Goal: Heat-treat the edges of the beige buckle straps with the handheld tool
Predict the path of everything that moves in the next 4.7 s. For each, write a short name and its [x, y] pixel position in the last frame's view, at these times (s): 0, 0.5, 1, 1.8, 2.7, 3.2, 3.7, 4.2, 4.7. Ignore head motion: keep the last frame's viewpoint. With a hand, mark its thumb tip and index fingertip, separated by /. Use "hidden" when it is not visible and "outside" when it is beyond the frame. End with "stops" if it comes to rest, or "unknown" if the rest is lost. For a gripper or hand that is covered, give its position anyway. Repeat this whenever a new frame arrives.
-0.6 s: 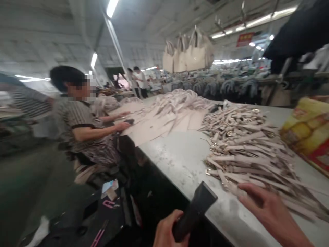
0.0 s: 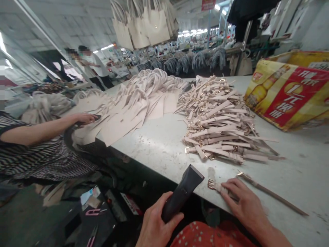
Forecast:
black handheld tool with hose: [182, 193] [189, 198] [195, 200] [203, 194] [203, 194] [203, 194] [197, 190] [208, 197] [216, 197]
beige buckle strap: [231, 195] [233, 196] [228, 196] [232, 194] [231, 195] [232, 195] [233, 197] [238, 199] [241, 199]
left hand: [178, 213]/[176, 196] [184, 219]/[181, 206] [189, 214]/[188, 198] [192, 206]/[191, 197] [190, 206]/[191, 196] [190, 205]/[190, 199] [185, 200]/[183, 197] [195, 207]/[195, 200] [206, 207]/[202, 198]
right hand: [222, 191]/[220, 187] [223, 191]/[221, 185] [225, 194]/[218, 187] [226, 192]/[220, 188] [226, 194]/[222, 192] [226, 194]/[222, 192] [226, 193]/[219, 191] [228, 198]/[223, 185] [234, 201]/[228, 183]

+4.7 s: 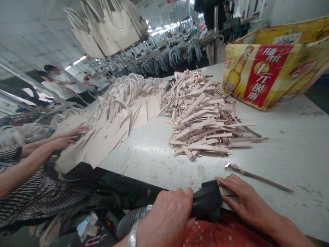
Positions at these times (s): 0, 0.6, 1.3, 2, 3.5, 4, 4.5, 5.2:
black handheld tool with hose: [203, 200] [204, 201] [184, 200] [179, 197] [193, 202] [198, 203] [195, 203] [199, 202]
beige buckle strap: [230, 193] [232, 193] [230, 192] [219, 192] [229, 194] stops
left hand: [192, 215]/[189, 205] [194, 212]/[192, 206] [175, 215]/[172, 209] [170, 215]/[167, 210] [182, 219]/[180, 212] [188, 218]/[185, 212] [185, 219]/[182, 210] [189, 216]/[187, 212]
right hand: [224, 197]/[216, 180] [226, 196]/[219, 175] [227, 196]/[217, 180] [221, 193]/[220, 196] [227, 198]/[221, 191] stops

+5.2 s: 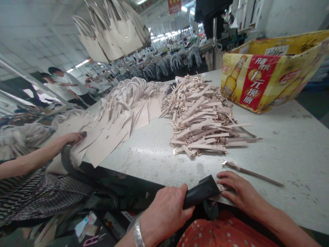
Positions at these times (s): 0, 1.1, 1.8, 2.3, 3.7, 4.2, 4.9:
black handheld tool with hose: [198, 193] [188, 190] [201, 198] [203, 189] [208, 186] [211, 192] [216, 187]
beige buckle strap: [228, 189] hidden [299, 166] stops
beige buckle strap: [252, 173] [252, 173] [233, 184] [236, 186] [239, 188] [239, 187] [241, 186]
left hand: [190, 206]/[187, 203] [181, 206]/[179, 203] [191, 214]/[188, 209] [192, 200]/[190, 198] [195, 195]/[195, 191] [197, 206]/[198, 197] [203, 198]/[202, 192]

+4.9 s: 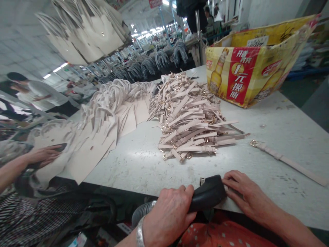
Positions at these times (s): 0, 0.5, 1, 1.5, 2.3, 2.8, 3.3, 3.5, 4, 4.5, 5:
black handheld tool with hose: [205, 196] [203, 198] [184, 193] [184, 200] [189, 194] [189, 193] [188, 193] [192, 190] [196, 189] [188, 191] [185, 186]
beige buckle strap: [231, 189] [230, 190] [224, 187] [227, 187] [230, 187] [230, 186] [230, 186] [231, 186] [231, 187] [231, 187] [255, 175]
left hand: [191, 211]/[190, 203] [188, 215]/[188, 206] [174, 210]/[170, 208] [174, 218]/[170, 214] [178, 210]/[176, 207] [177, 209]/[176, 205] [177, 207]/[175, 203] [179, 205]/[176, 201] [183, 203]/[181, 199] [178, 206]/[176, 202] [177, 202]/[175, 199]
right hand: [227, 190]/[220, 187] [227, 189]/[220, 187] [221, 185]/[220, 187] [223, 192]/[219, 193] [217, 188]/[215, 191] [213, 181]/[214, 185] [215, 178]/[214, 183] [217, 179]/[213, 181] [224, 190]/[212, 175] [219, 184]/[211, 172] [241, 171]/[234, 162]

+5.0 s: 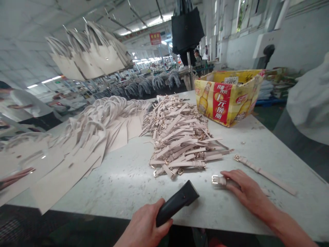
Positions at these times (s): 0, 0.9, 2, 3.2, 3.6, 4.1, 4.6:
black handheld tool with hose: [177, 203] [176, 213] [180, 202] [176, 219] [168, 217] [168, 226] [173, 226]
beige buckle strap: [239, 186] [266, 168] stops
beige buckle strap: hidden [211, 155] [224, 203] [218, 206] [214, 212] [205, 213] [212, 211]
beige buckle strap: [189, 164] [189, 164] [191, 178] [194, 177] stops
left hand: [168, 221]/[166, 219] [168, 234]/[164, 230] [176, 220]/[172, 218] [169, 239]/[165, 235] [161, 239]/[156, 244] outside outside/[160, 243]
right hand: [228, 184]/[221, 175] [208, 164]/[206, 162] [225, 206]/[219, 199] [208, 206]/[202, 201] [206, 210]/[197, 205] [202, 213]/[191, 205] [209, 214]/[204, 209]

